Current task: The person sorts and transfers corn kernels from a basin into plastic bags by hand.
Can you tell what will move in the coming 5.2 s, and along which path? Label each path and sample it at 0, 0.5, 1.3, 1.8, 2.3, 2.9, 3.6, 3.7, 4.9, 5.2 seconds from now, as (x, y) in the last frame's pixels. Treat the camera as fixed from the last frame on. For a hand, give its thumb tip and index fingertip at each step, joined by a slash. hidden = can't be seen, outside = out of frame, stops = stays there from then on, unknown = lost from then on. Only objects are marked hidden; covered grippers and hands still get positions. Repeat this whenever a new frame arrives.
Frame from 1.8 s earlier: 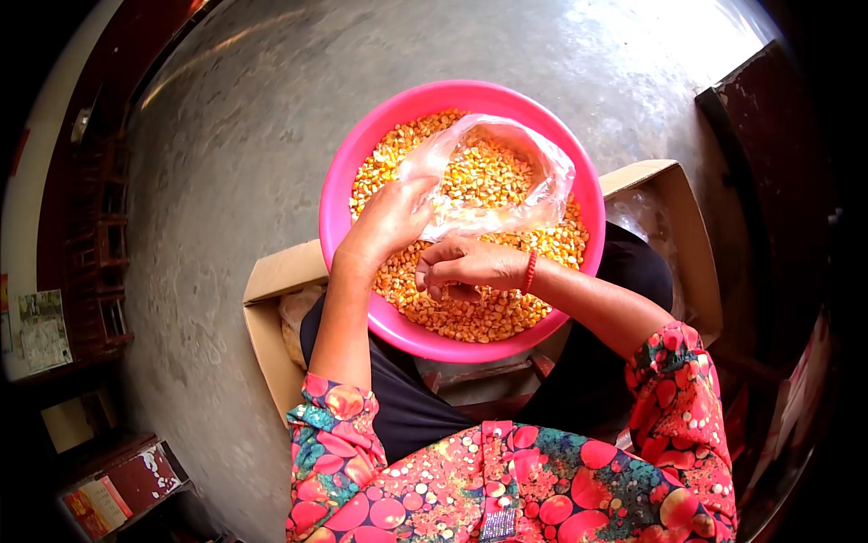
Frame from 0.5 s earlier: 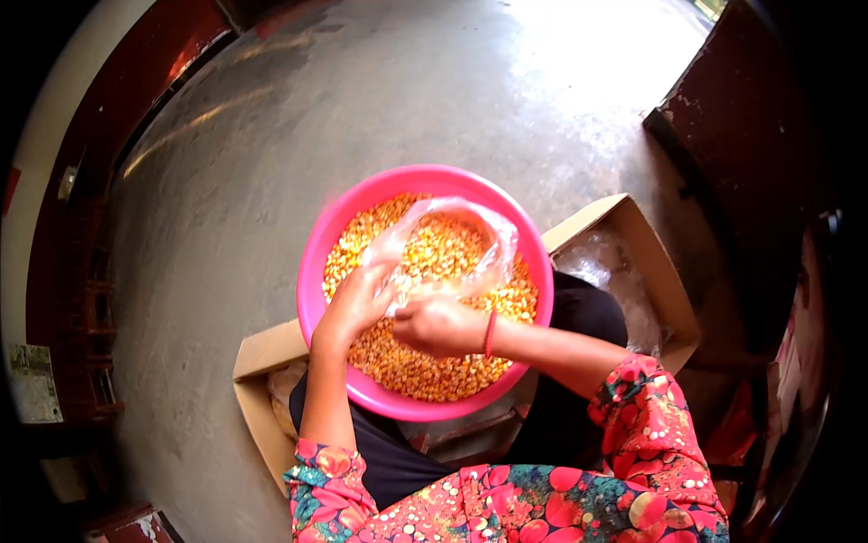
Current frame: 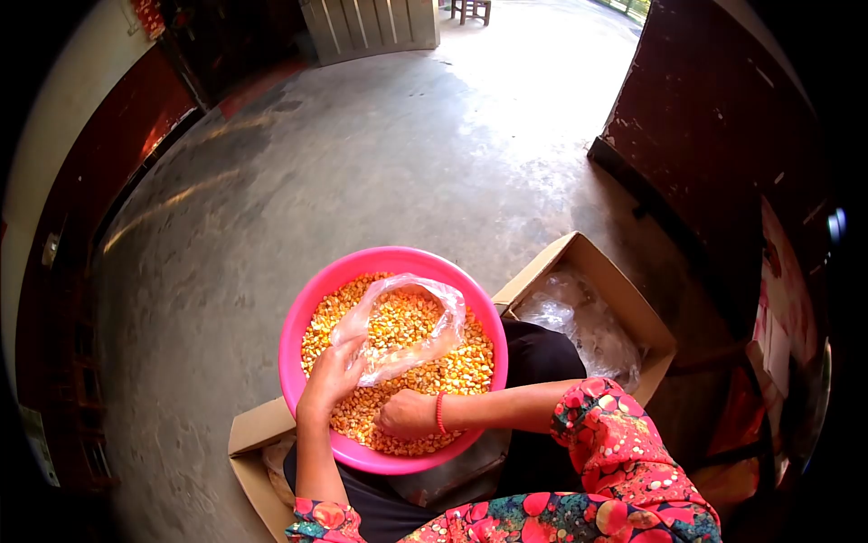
right hand: (386, 427)/(393, 422) (364, 414)/(371, 423) (383, 314)/(378, 312) (389, 422)/(392, 418) (369, 416)/(379, 423) (386, 302)/(371, 308) (379, 406)/(374, 404) (385, 413)/(375, 411) (363, 372)/(363, 383) (395, 296)/(384, 292)

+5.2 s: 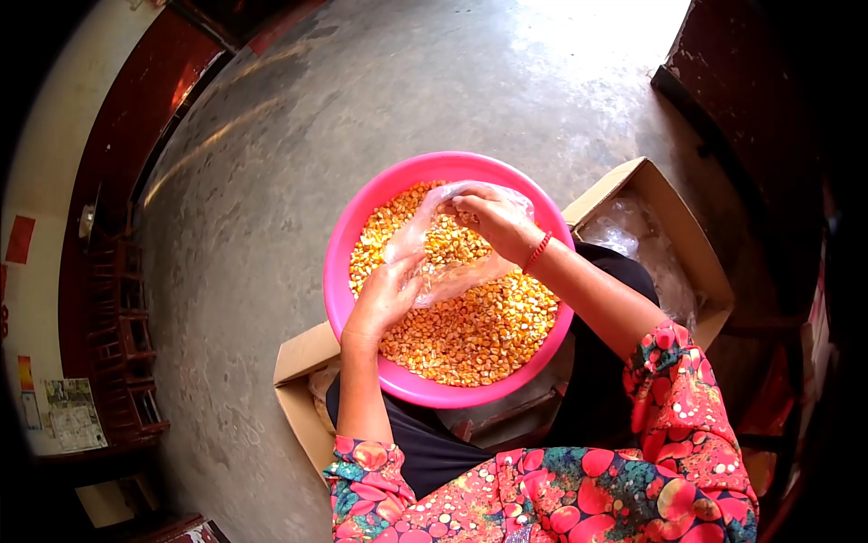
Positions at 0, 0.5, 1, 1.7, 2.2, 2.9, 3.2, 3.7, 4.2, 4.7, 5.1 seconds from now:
clear plastic bag of corn kernels: (456, 244) (462, 218) (462, 225) (461, 233) (460, 216) (460, 230) (460, 235) (459, 236) (461, 219) (453, 247) (459, 236)
right hand: (457, 202)/(443, 199) (431, 271)/(426, 278) (437, 353)/(433, 345) (419, 347)/(425, 355) (436, 254)/(420, 253) (434, 316)/(428, 321) (440, 350)/(437, 344) (427, 348)/(432, 352) (426, 249)/(431, 267) (450, 228)/(433, 230) (450, 331)/(446, 332)

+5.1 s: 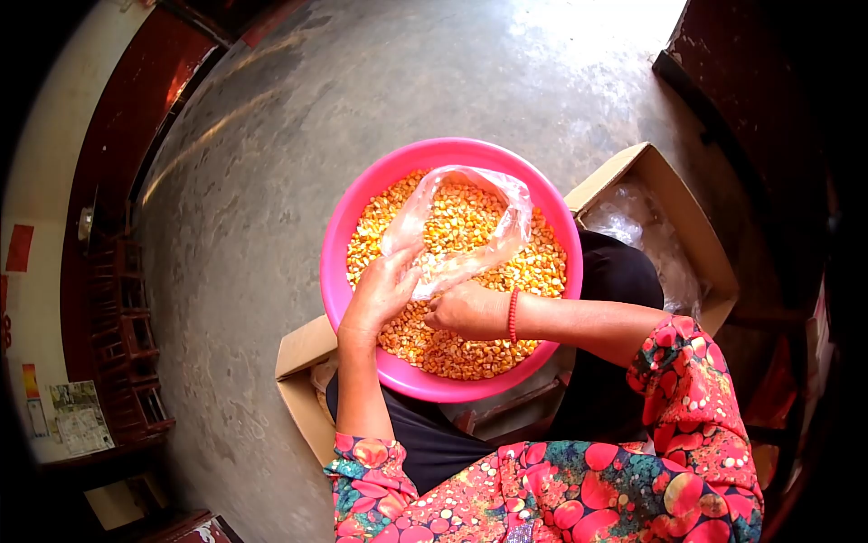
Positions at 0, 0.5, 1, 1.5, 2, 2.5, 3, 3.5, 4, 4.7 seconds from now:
clear plastic bag of corn kernels: (458, 227) (459, 227) (459, 225) (450, 236) (460, 213) (460, 220) (460, 228) (454, 235) (460, 207) (460, 224)
right hand: (450, 324)/(446, 325) (446, 346)/(450, 342) (416, 320)/(421, 331) (445, 211)/(439, 197) (441, 277)/(439, 275) (441, 351)/(444, 345) (417, 334)/(425, 346) (449, 187)/(434, 192) (436, 256)/(430, 255) (443, 348)/(449, 341)

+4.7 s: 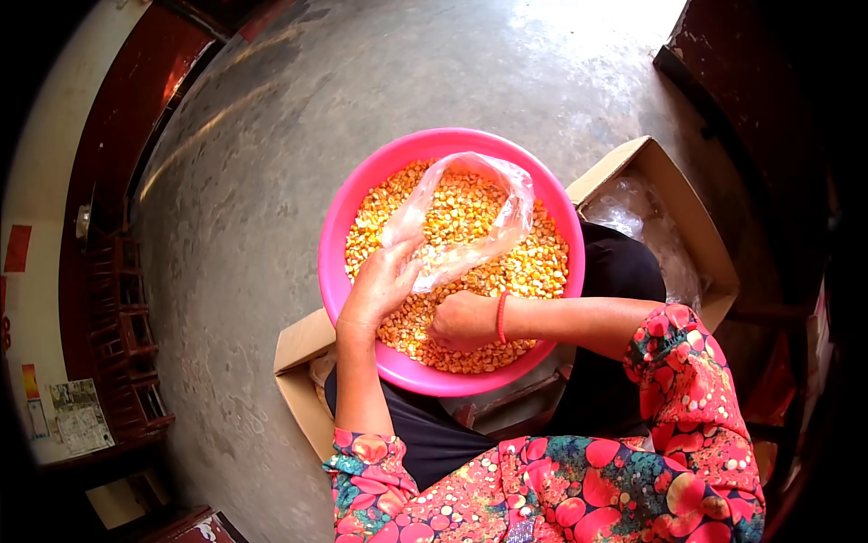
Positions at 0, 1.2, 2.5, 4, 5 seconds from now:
left hand: (419, 263)/(420, 240) (417, 263)/(417, 239) (419, 248)/(421, 226) (406, 241)/(412, 222) (420, 251)/(423, 233)
right hand: (443, 341)/(448, 333) (447, 192)/(439, 177) (420, 328)/(428, 332) (422, 182)/(417, 169) (439, 337)/(441, 334)

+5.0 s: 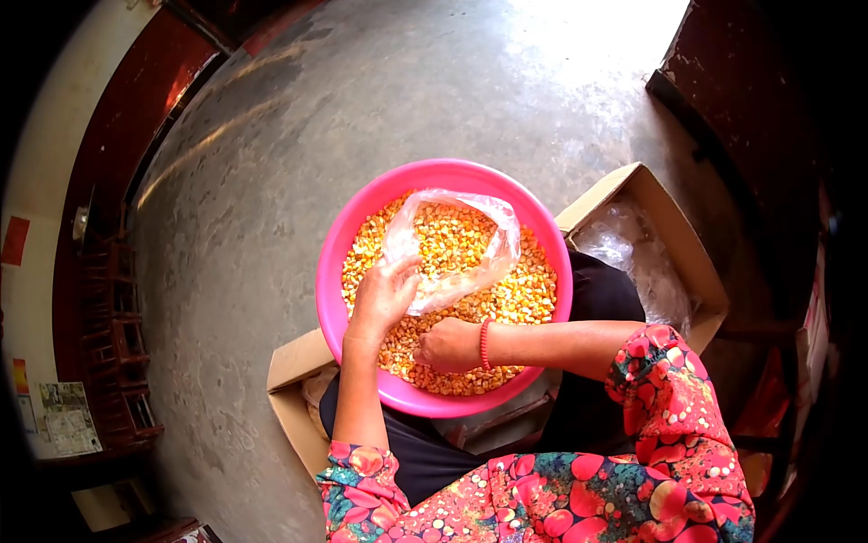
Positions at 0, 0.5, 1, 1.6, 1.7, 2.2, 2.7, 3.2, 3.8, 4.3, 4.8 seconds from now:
left hand: (415, 278)/(418, 260) (411, 279)/(412, 258) (409, 281)/(412, 258) (405, 279)/(409, 258) (406, 279)/(409, 259) (409, 280)/(411, 259) (410, 282)/(413, 262) (405, 278)/(408, 259) stops
right hand: (431, 360)/(434, 357) (412, 353)/(419, 353) (419, 246)/(411, 241) (420, 310)/(414, 309) (423, 341)/(416, 340) (434, 365)/(430, 360) (410, 363)/(417, 365) (411, 266)/(413, 279) (415, 299)/(416, 309) (432, 366)/(436, 361) (419, 252)/(411, 259)

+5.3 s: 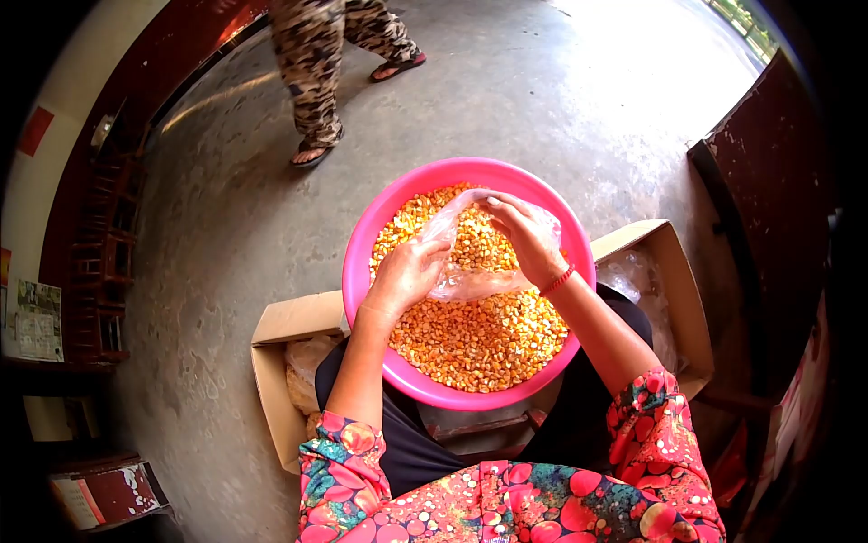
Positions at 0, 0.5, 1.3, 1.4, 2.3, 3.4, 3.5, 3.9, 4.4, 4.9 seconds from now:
left hand: (439, 263)/(446, 245) (440, 262)/(448, 246) (443, 263)/(449, 248) (443, 265)/(448, 249) (440, 262)/(446, 244) (446, 271)/(451, 250) (446, 271)/(451, 250) (442, 271)/(448, 251) (431, 250)/(441, 230) (417, 232)/(413, 194)
right hand: (499, 201)/(480, 198) (442, 339)/(438, 334) (448, 359)/(450, 362) (446, 354)/(447, 357) (491, 240)/(482, 226) (446, 355)/(449, 350) (446, 352)/(448, 350) (457, 333)/(455, 337) (492, 232)/(483, 225) (424, 330)/(405, 320)

